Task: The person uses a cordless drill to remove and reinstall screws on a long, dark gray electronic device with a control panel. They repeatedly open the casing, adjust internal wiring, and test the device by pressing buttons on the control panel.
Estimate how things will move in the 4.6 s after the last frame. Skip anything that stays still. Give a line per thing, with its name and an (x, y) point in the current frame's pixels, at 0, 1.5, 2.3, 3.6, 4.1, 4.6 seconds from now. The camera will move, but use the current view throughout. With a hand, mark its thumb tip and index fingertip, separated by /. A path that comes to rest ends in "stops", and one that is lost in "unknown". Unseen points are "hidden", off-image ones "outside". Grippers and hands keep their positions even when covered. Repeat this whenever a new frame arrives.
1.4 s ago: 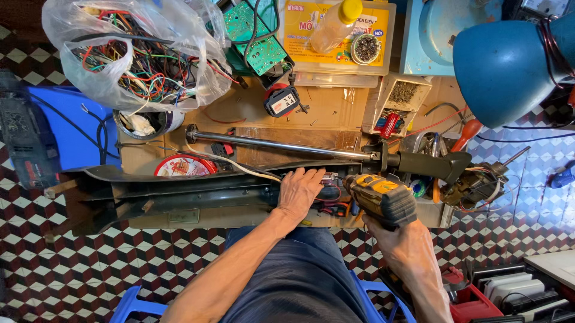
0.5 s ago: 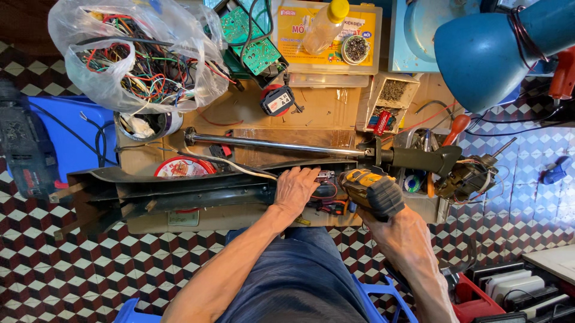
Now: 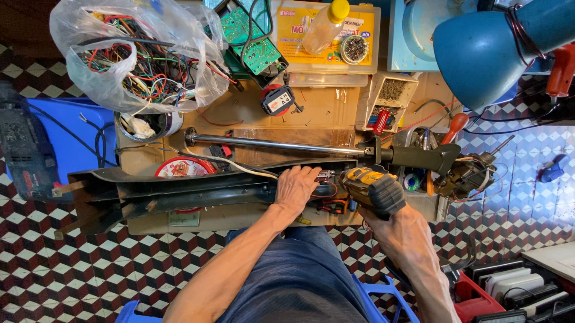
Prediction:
yellow and black cordless drill: (373, 191) (370, 194) (365, 198) (409, 188) (386, 131) (382, 126)
long dark gray fan column casing with buttons: (211, 191) (211, 192) (212, 193) (216, 190) (220, 188) (222, 186)
right hand: (363, 209)/(370, 199) (360, 211)/(370, 190) (361, 212)/(374, 176) (386, 207)/(395, 194) (367, 144)/(368, 144) (362, 141)/(363, 144)

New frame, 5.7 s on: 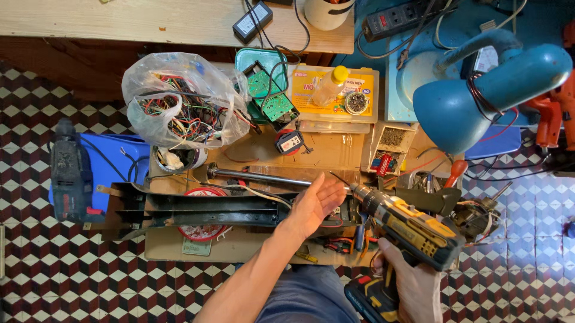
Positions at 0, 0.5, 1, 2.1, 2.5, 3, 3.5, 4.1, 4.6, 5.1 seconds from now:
yellow and black cordless drill: (409, 231) (395, 298) (360, 305) (365, 271) (361, 253) (346, 239) (345, 240) (349, 245) (347, 244) (340, 239)
left hand: (320, 175)/(334, 181) (309, 210)/(319, 216) (295, 222)/(309, 226) (291, 234)/(288, 199) (292, 231)/(288, 212) (291, 228)/(290, 213) (294, 231)/(296, 199) (301, 230)/(297, 206) stops
right hand: (384, 239)/(387, 230) (365, 304)/(373, 287) (345, 317)/(354, 296) (342, 285)/(354, 266) (339, 273)/(349, 259) (331, 260)/(339, 252) (328, 260)/(338, 250) (329, 262)/(340, 255) (329, 262)/(338, 251) (327, 260)/(338, 250)

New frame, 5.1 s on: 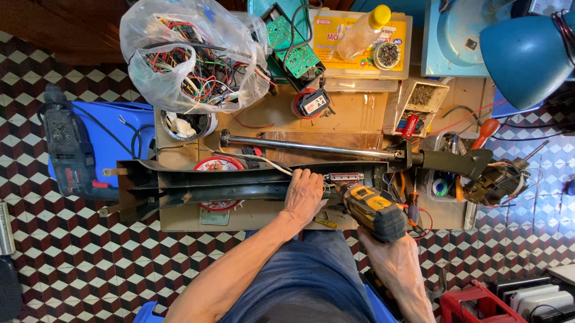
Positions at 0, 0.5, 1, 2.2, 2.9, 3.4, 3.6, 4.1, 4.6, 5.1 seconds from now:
yellow and black cordless drill: (374, 211) (368, 205) (358, 193) (354, 194) (483, 290) (477, 281) (473, 258) (452, 228) (464, 215) (464, 215)
long dark gray fan column casing with buttons: (252, 185) (250, 185) (248, 184) (249, 181) (251, 183) (253, 181) (255, 189) (269, 179) (250, 188) (255, 182)
left hand: (325, 201)/(320, 179) (326, 199)/(319, 184) (326, 200)/(317, 186) (326, 200)/(319, 185) (325, 199)/(323, 176) (322, 196)/(325, 174) (313, 196)/(318, 173) (316, 195)/(320, 176) (293, 204)/(273, 187) (198, 176)/(205, 172)
right hand: (362, 233)/(371, 222) (358, 226)/(367, 222) (348, 213)/(357, 210) (367, 216)/(365, 175) (447, 287)/(450, 279) (464, 268)/(464, 260) (466, 246)/(456, 237) (443, 214)/(432, 210) (392, 185)/(387, 179) (378, 171)/(368, 170)

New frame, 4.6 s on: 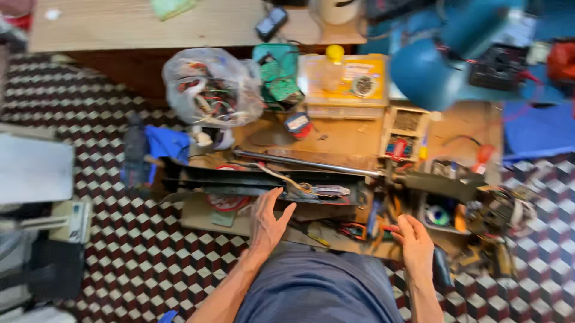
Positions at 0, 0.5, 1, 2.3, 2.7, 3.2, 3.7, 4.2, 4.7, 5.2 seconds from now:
long dark gray fan column casing with buttons: (261, 184) (269, 184) (247, 176) (270, 188) (270, 185) (285, 178) (294, 170) (294, 169) (290, 168) (286, 172)
left hand: (293, 206)/(279, 188) (237, 180)/(244, 180) (203, 172)/(223, 163) (244, 167)/(244, 183) (244, 169)/(242, 187) (292, 197)/(283, 202) (320, 191)/(311, 177) (324, 195)/(315, 180) (331, 198)/(313, 178) (330, 200)/(315, 182)
right hand: (404, 219)/(404, 216) (393, 204)/(385, 203) (384, 202)/(372, 206) (382, 203)/(376, 209) (370, 205)/(372, 217) (370, 202)/(376, 212) (358, 200)/(379, 208) (356, 199)/(377, 202) (368, 204)/(373, 205) (365, 209)/(371, 210)

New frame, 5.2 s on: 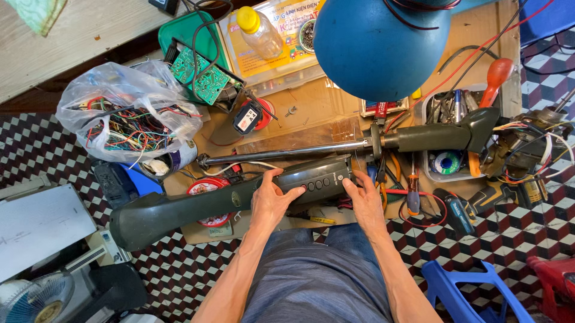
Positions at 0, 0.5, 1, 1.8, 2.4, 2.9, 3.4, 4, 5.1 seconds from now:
left hand: (303, 191)/(280, 172) (299, 198)/(282, 171) (307, 193)/(284, 172) (311, 192)/(283, 173) (320, 190)/(291, 173) (319, 195)/(293, 170) (308, 206)/(294, 168) (309, 205)/(294, 167) (309, 192)/(293, 166)
right hand: (346, 180)/(355, 170) (348, 182)/(354, 172) (353, 181)/(357, 172) (349, 183)/(354, 173) (347, 183)/(352, 174) (344, 183)/(351, 172) (328, 185)/(355, 171) (346, 182)/(353, 170) (346, 181)/(353, 169)

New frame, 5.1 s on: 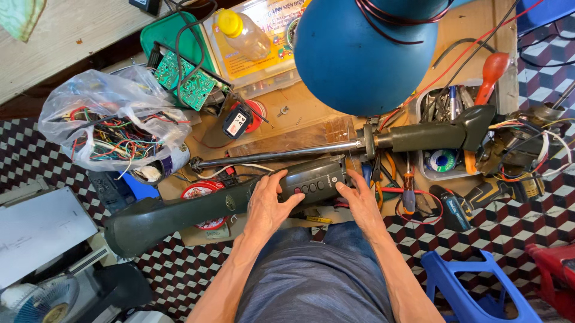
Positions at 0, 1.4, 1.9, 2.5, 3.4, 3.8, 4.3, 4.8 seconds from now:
long dark gray fan column casing with buttons: (229, 202) (235, 198) (230, 198) (237, 204) (216, 216) (233, 207) (238, 198) (238, 198)
left hand: (301, 198)/(284, 171) (324, 190)/(296, 165) (299, 191)/(279, 173) (192, 198)/(208, 203) (156, 240)/(175, 213) (205, 222)/(205, 204) (219, 213)/(230, 203) (237, 229)/(249, 221)
right hand: (339, 185)/(347, 172) (338, 182)/(347, 168) (339, 181)/(348, 168) (339, 165)/(359, 169) (356, 187)/(370, 168) (358, 186)/(367, 155) (410, 214)/(412, 203) (415, 196)/(438, 184)

